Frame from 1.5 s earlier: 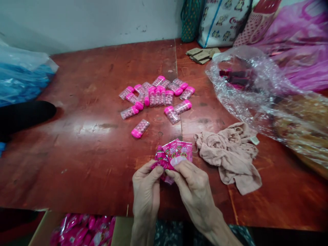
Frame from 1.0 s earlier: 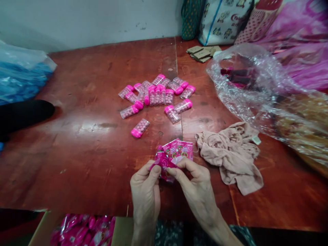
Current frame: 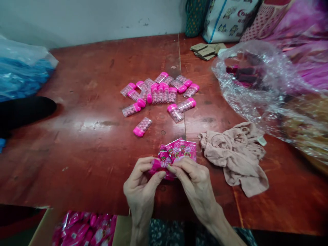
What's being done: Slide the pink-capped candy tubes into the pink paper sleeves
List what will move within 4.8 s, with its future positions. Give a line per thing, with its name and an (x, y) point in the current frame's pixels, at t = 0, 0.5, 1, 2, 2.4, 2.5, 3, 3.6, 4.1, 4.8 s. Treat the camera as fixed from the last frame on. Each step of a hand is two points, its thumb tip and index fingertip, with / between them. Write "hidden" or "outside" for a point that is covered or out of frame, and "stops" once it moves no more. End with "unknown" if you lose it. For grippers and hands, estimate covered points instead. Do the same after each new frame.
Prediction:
pink printed sleeve: (161, 166) (127, 173) (114, 170) (131, 163) (132, 159) (131, 157) (130, 161) (131, 161) (132, 158) (142, 153)
pink-capped candy tube: (142, 126) (142, 126) (144, 133) (155, 167) (155, 167) (154, 167) (155, 171) (152, 173) (153, 169) (159, 169)
left hand: (163, 171)/(158, 169) (124, 167)/(123, 164) (106, 166)/(109, 164) (132, 162)/(126, 156) (137, 160)/(138, 152) (137, 160)/(142, 154) (140, 168)/(142, 161) (147, 166)/(151, 161) (146, 165)/(151, 159) (155, 163)/(159, 159)
right hand: (172, 168)/(169, 174) (150, 137)/(146, 134) (145, 139)/(144, 134) (155, 173)/(151, 159) (155, 172)/(150, 158) (156, 172)/(151, 157) (153, 177)/(151, 162) (154, 178)/(150, 163) (153, 177)/(150, 168) (157, 176)/(153, 165)

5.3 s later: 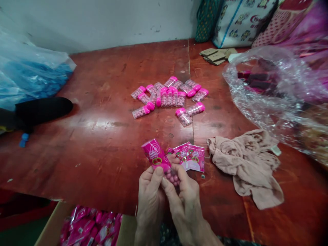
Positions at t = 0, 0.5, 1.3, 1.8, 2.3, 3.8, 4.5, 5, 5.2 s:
pink printed sleeve: (156, 155) (146, 154) (153, 153) (145, 158) (149, 156) (143, 167) (145, 162) (137, 164) (158, 175)
pink-capped candy tube: (169, 173) (158, 170) (160, 172) (154, 173) hidden (156, 185) (159, 183) (150, 189) (158, 205)
left hand: (163, 165)/(167, 161) (151, 164)/(160, 160) (154, 166)/(162, 165) (146, 164)/(154, 159) (154, 162)/(157, 154) (144, 165)/(156, 165) (147, 169)/(163, 170) (145, 185)/(152, 178) (156, 195)/(160, 189)
right hand: (165, 178)/(163, 167) (162, 179)/(159, 187) (163, 193)/(166, 170) (165, 194)/(158, 182) unknown

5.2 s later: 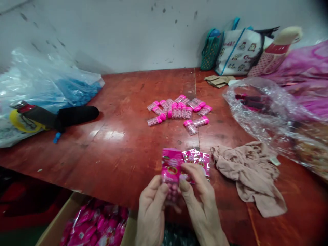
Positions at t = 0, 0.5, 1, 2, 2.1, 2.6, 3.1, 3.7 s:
pink printed sleeve: (172, 166) (183, 169) (195, 176) (179, 163) (181, 163) (181, 167) (193, 169) (188, 169)
pink-capped candy tube: (172, 189) (176, 186) (183, 192) (177, 180) (180, 180) (176, 179) (186, 180) (180, 179)
left hand: (170, 181)/(173, 178) (183, 193)/(183, 187) (192, 195)/(187, 184) (174, 176)/(177, 171) (177, 176)/(180, 171) (176, 181)/(173, 176) (183, 179)/(180, 181) (177, 179)/(176, 174)
right hand: (180, 182)/(178, 174) (178, 182)/(177, 189) (182, 173)/(181, 179) (180, 175)/(175, 184) (184, 172)/(178, 179) (178, 180)/(177, 190) (189, 174)/(185, 177) (182, 172)/(180, 179)

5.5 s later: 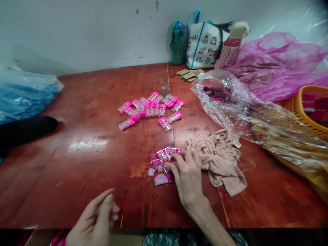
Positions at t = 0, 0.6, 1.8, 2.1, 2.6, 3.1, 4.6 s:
pink printed sleeve: (177, 158) (160, 165) (153, 168) (156, 170) (154, 172) (152, 174) (118, 169)
left hand: (123, 195)/(118, 188) (155, 173)/(159, 170) (157, 171)/(156, 168) (157, 172)/(156, 169) (149, 176)/(143, 171) (147, 182)/(148, 183) (113, 172)/(112, 170)
right hand: (171, 160)/(174, 159) (162, 176)/(156, 177) (162, 173)/(161, 174) (162, 171)/(165, 176) (162, 173)/(161, 182) (156, 180)/(158, 170) (161, 132)/(162, 131)

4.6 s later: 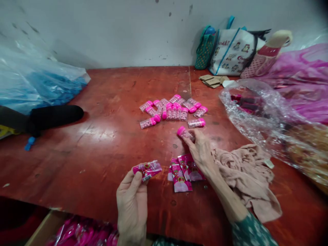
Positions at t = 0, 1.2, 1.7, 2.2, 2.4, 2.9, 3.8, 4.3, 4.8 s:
pink printed sleeve: (147, 169) (165, 173) (162, 173) (158, 170) (156, 167) (159, 165) (166, 164) (184, 164) (189, 162)
pink-capped candy tube: (186, 135) (191, 183) (188, 182) (182, 182) (182, 181) (181, 182) (181, 182) (187, 185) (192, 185)
left hand: (141, 171)/(139, 169) (166, 173)/(166, 163) (167, 173)/(161, 164) (164, 171)/(164, 163) (165, 176)/(169, 171) (168, 176)/(171, 174) (175, 174)/(182, 173) (187, 181)/(189, 175) (190, 179)/(194, 182)
right hand: (185, 137)/(185, 135) (192, 189)/(187, 175) (189, 189)/(185, 177) (183, 191)/(180, 177) (182, 192)/(180, 176) (181, 190)/(179, 175) (183, 190)/(182, 176) (192, 175)/(189, 174) (198, 172)/(187, 182)

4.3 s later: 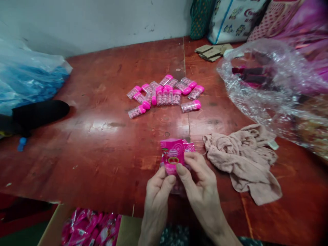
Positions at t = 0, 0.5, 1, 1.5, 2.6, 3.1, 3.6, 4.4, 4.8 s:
pink printed sleeve: (172, 154) (178, 152) (180, 151) (186, 154) (187, 154) (186, 156) (153, 162) (146, 179) (143, 186)
pink-capped candy tube: (174, 178) (179, 178) (175, 173) (179, 174) (178, 172) (182, 182) (172, 186) (168, 206) (165, 207)
left hand: (176, 172)/(179, 165) (179, 170)/(185, 172) (175, 169)/(170, 158) (178, 169)/(171, 158) (183, 171)/(169, 155) (170, 171)/(175, 160) (158, 176)/(162, 172) (157, 202)/(166, 198) (149, 195)/(164, 184)
right hand: (180, 167)/(177, 165) (187, 163)/(175, 174) (180, 162)/(181, 174) (183, 163)/(178, 168) (180, 164)/(177, 166) (180, 169)/(178, 174) (172, 197)/(170, 192) (165, 220)/(160, 218) (161, 221)/(161, 222)

